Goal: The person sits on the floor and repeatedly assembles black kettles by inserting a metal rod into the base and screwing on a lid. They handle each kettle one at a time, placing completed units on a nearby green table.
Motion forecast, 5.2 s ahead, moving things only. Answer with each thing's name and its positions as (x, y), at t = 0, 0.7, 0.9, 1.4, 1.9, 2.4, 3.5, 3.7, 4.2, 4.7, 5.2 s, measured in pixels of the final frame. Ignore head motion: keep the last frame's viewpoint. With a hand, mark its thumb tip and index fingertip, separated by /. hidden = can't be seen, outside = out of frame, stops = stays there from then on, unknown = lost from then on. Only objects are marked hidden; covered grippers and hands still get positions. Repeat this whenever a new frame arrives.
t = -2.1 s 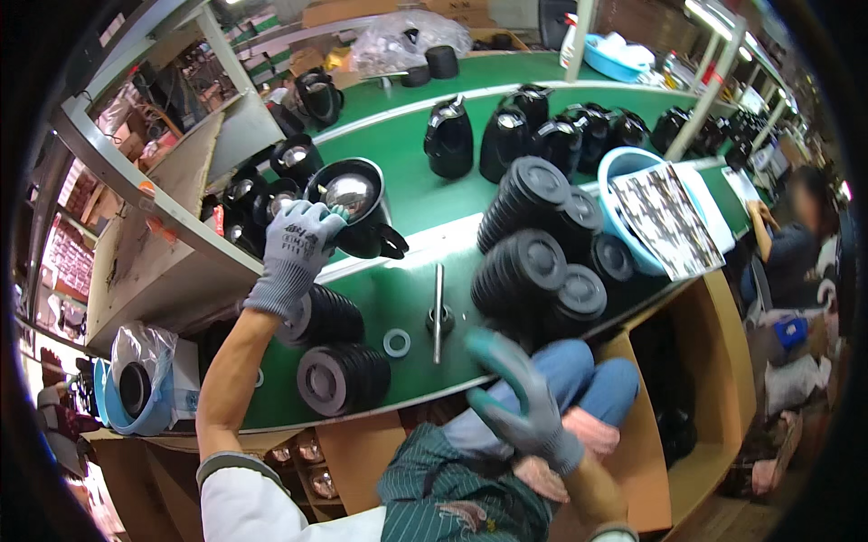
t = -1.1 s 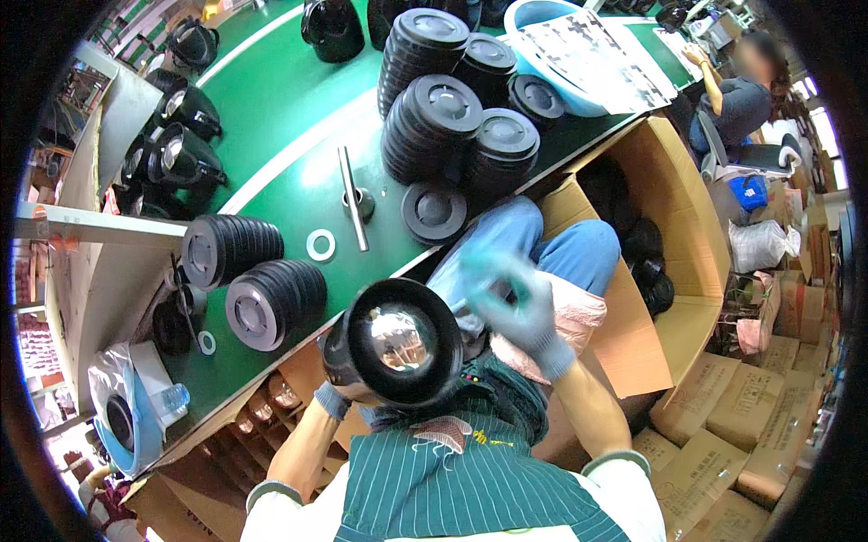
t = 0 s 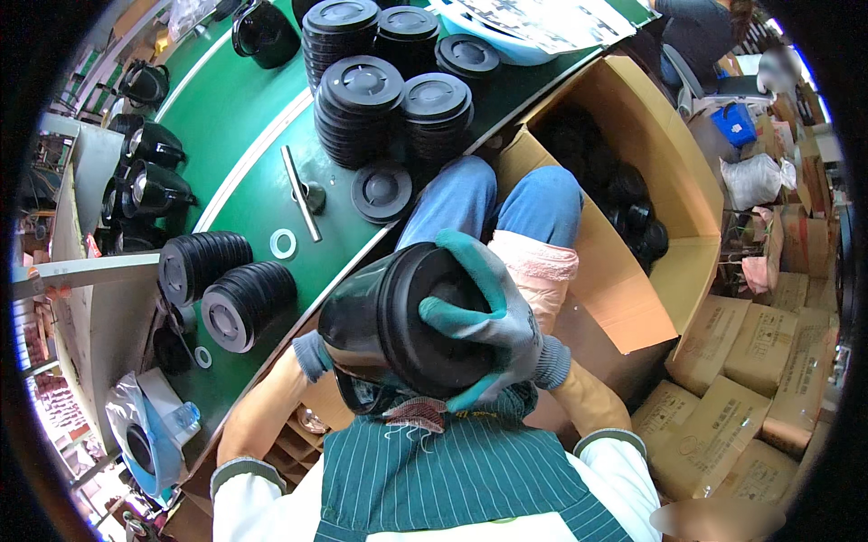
black kettle shell: (380, 320) (405, 276) (399, 283) (374, 306) (341, 332) (381, 271) (389, 270) (395, 268) (407, 287) (394, 260) (415, 275)
black round base lid: (441, 320) (508, 252) (511, 261) (492, 333) (418, 377) (494, 273) (511, 278) (509, 238) (506, 272) (510, 272) (536, 278)
left hand: (395, 343)/(408, 293) (331, 274)/(317, 240) (321, 273)/(323, 242) (337, 271)/(354, 250) (393, 327)/(415, 296) (318, 259)/(348, 247) (318, 256)/(325, 227) (313, 259)/(300, 208) (338, 277)/(352, 250) (320, 232)/(333, 211) (347, 248)/(344, 207)
right hand: (444, 406)/(418, 309) (512, 285)/(503, 200) (486, 305)/(488, 186) (441, 442)/(454, 318) (429, 462)/(374, 424) (434, 332)/(493, 200) (508, 349)/(513, 210) (515, 260)/(500, 171) (494, 242)/(454, 215) (506, 333)/(507, 234) (541, 287)/(535, 189)

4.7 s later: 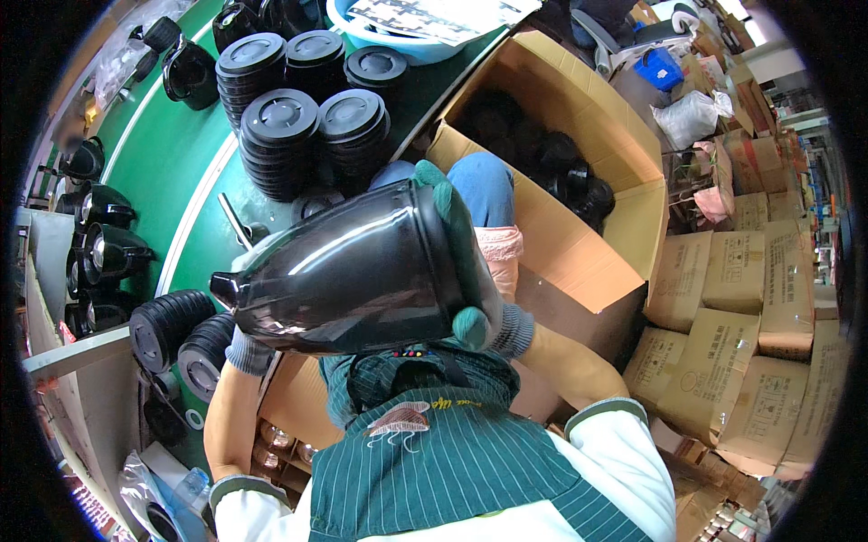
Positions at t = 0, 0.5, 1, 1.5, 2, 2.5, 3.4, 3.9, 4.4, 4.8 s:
black kettle shell: (339, 275) (349, 283) (410, 280) (471, 278) (474, 288) (477, 301) (426, 318) (413, 332) stops
black round base lid: (445, 257) (453, 256) (496, 265) hidden hidden hidden (425, 270) (421, 293) stops
metal T-handle wrench: (243, 228) (243, 228) (243, 228) (243, 228) (243, 228) (243, 228) (243, 234) (469, 210) (457, 222) (463, 233)
silvered glass liner: hidden hidden hidden (474, 283) (449, 289) (446, 314) hidden hidden hidden hidden
left hand: (269, 267)/(277, 245) (294, 275)/(284, 238) (392, 303)/(398, 200) (423, 352)/(414, 229) (473, 379)/(442, 342) (489, 447)/(396, 346) (251, 235)/(228, 237) (398, 289)/(409, 210) (470, 309)/(426, 211) (469, 298)/(435, 217)
right hand: (459, 316)/(435, 224) (472, 262)/(447, 175) (486, 250)/(452, 233) (475, 265)/(480, 222) (475, 277)/(487, 224) (447, 301)/(485, 246) (481, 239)/(470, 203) (510, 195)/(461, 181) (354, 189)/(325, 192) (361, 192)/(331, 195)

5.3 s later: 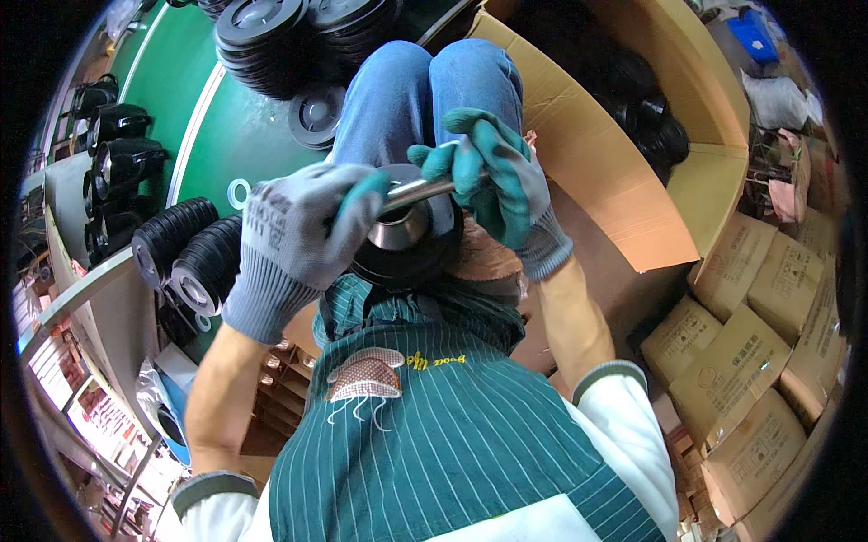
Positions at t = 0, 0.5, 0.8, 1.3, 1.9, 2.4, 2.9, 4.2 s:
black round base lid: (404, 228) (386, 228) (394, 221) (397, 207) (386, 221) (405, 211) (398, 242) (390, 204)
metal T-handle wrench: (400, 203) (359, 200) (353, 180) (381, 170) (369, 198) (387, 139) (436, 216) (258, 165)
left hand: (375, 203)/(373, 166) (337, 127)/(374, 151) (427, 95)/(411, 126) (535, 111)/(527, 124) (391, 214)/(359, 172) (416, 206)/(362, 159) (398, 247)/(446, 184) (198, 194)/(243, 111)
right hand: (498, 133)/(446, 122) (512, 247)/(481, 277) (444, 350)/(451, 312) (340, 350)/(340, 318) (511, 206)/(475, 166) (399, 63)/(364, 76) (509, 271)/(462, 251) (597, 157)/(520, 117)

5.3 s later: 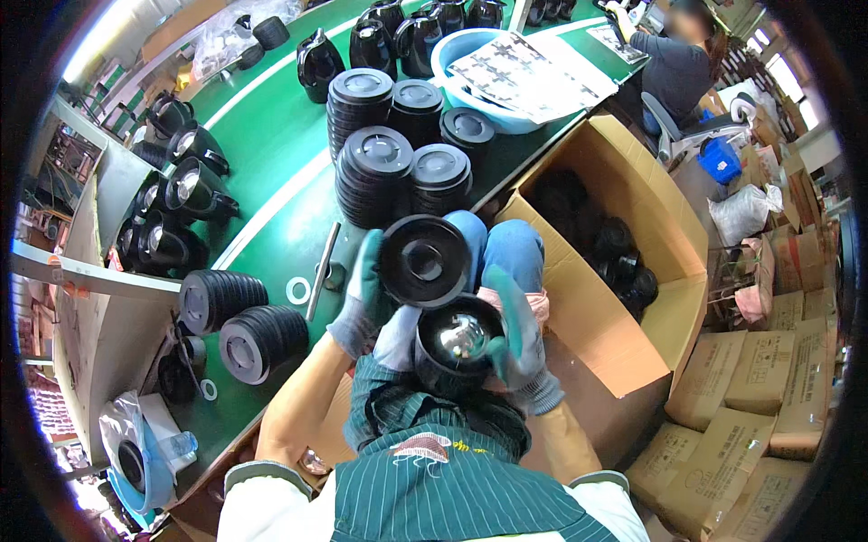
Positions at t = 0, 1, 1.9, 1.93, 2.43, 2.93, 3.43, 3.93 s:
black kettle shell: (457, 352) (476, 355) outside outside hidden hidden hidden hidden
black round base lid: (423, 260) (361, 254) stops
silvered glass liner: (461, 337) (471, 353) (374, 339) (372, 340) (354, 361) (313, 417) (278, 488) (284, 472)
white gasket ring: hidden hidden (379, 346) (376, 347) (349, 382) (326, 473) (315, 525) (287, 510)
left hand: (375, 238)/(402, 235) (439, 437)/(431, 353) outside unknown
right hand: (479, 351)/(480, 288) (540, 320)/(503, 298) (364, 312)/(349, 312) (360, 316)/(346, 316) (361, 339)/(347, 337) (350, 388)/(340, 378) (308, 495)/(268, 485) (336, 453)/(301, 430)

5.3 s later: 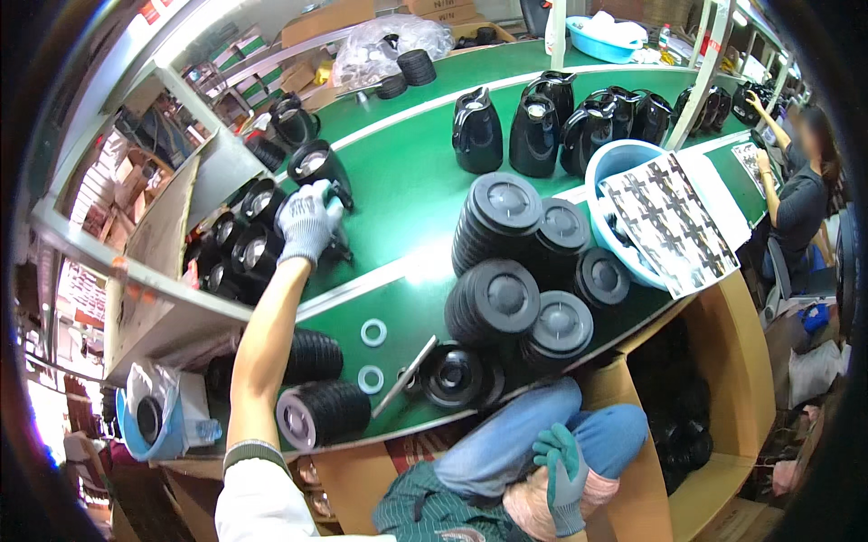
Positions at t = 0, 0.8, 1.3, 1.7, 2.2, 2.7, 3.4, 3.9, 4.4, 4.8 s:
black kettle with liner: (319, 168) (320, 179) (436, 486) (475, 468) (413, 396) (442, 430) (486, 466) (485, 467) (486, 474) (469, 447)
black round base lid: (506, 295) (506, 295) (506, 295) (506, 295) (499, 291) (493, 441) (556, 496) (563, 477) (570, 496) (549, 465)
left hand: (339, 202)/(328, 187) (263, 219)/(264, 201) (379, 492)/(406, 480) (425, 481)/(430, 462) (405, 420)/(426, 401) (442, 439)/(453, 409) (462, 479)/(486, 460) (441, 435)/(438, 407) (443, 438)/(445, 411) (435, 422)/(443, 399)
right hand: (549, 452)/(557, 427) (455, 386)/(454, 311) (463, 526)/(470, 508) (526, 500)/(540, 468) (469, 322)/(525, 250) (472, 501)/(486, 402) outside/(556, 465) (559, 497)/(593, 417) (550, 510)/(580, 426) (559, 500)/(590, 435)

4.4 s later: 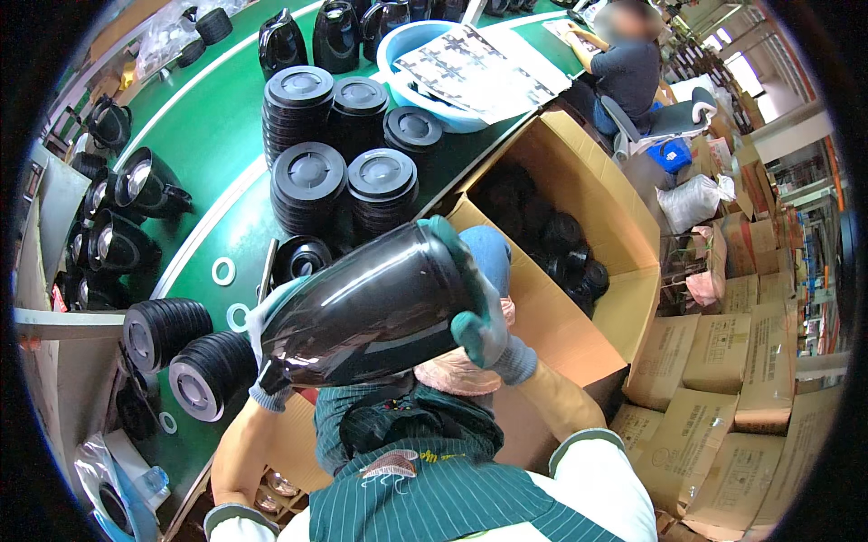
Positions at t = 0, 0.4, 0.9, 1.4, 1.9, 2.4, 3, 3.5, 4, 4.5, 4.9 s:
metal T-handle wrench: (267, 274) (267, 274) (267, 274) (267, 274) (267, 274) (255, 286) (462, 309) (478, 328) (472, 338) (444, 347) (439, 318)
black kettle with liner: (364, 309) (347, 313) (344, 331) (369, 331) (468, 321) (467, 363) (472, 371) stops
black round base lid: (452, 271) (433, 295) (427, 310) (464, 312) (523, 276) (474, 326) (486, 345) (486, 345) (464, 354) (420, 362) (408, 338)
left hand: (317, 315)/(306, 286) (304, 306)/(302, 280) (308, 321)/(309, 297) (311, 314)/(310, 288) (392, 372)/(395, 321) (247, 310)/(233, 291) (416, 341)/(426, 285) (442, 362)/(430, 308) (411, 303)/(420, 288) (476, 304)/(499, 291) (503, 268)/(513, 264)
right hand: (449, 313)/(435, 226) (456, 307)/(449, 230) (452, 337)/(431, 239) (463, 323)/(437, 235) (505, 284)/(493, 247) (488, 302)/(473, 265) (482, 259)/(450, 246) (437, 308)/(442, 273) (502, 363)/(476, 361) (433, 465)/(451, 451) (407, 443)/(429, 420)

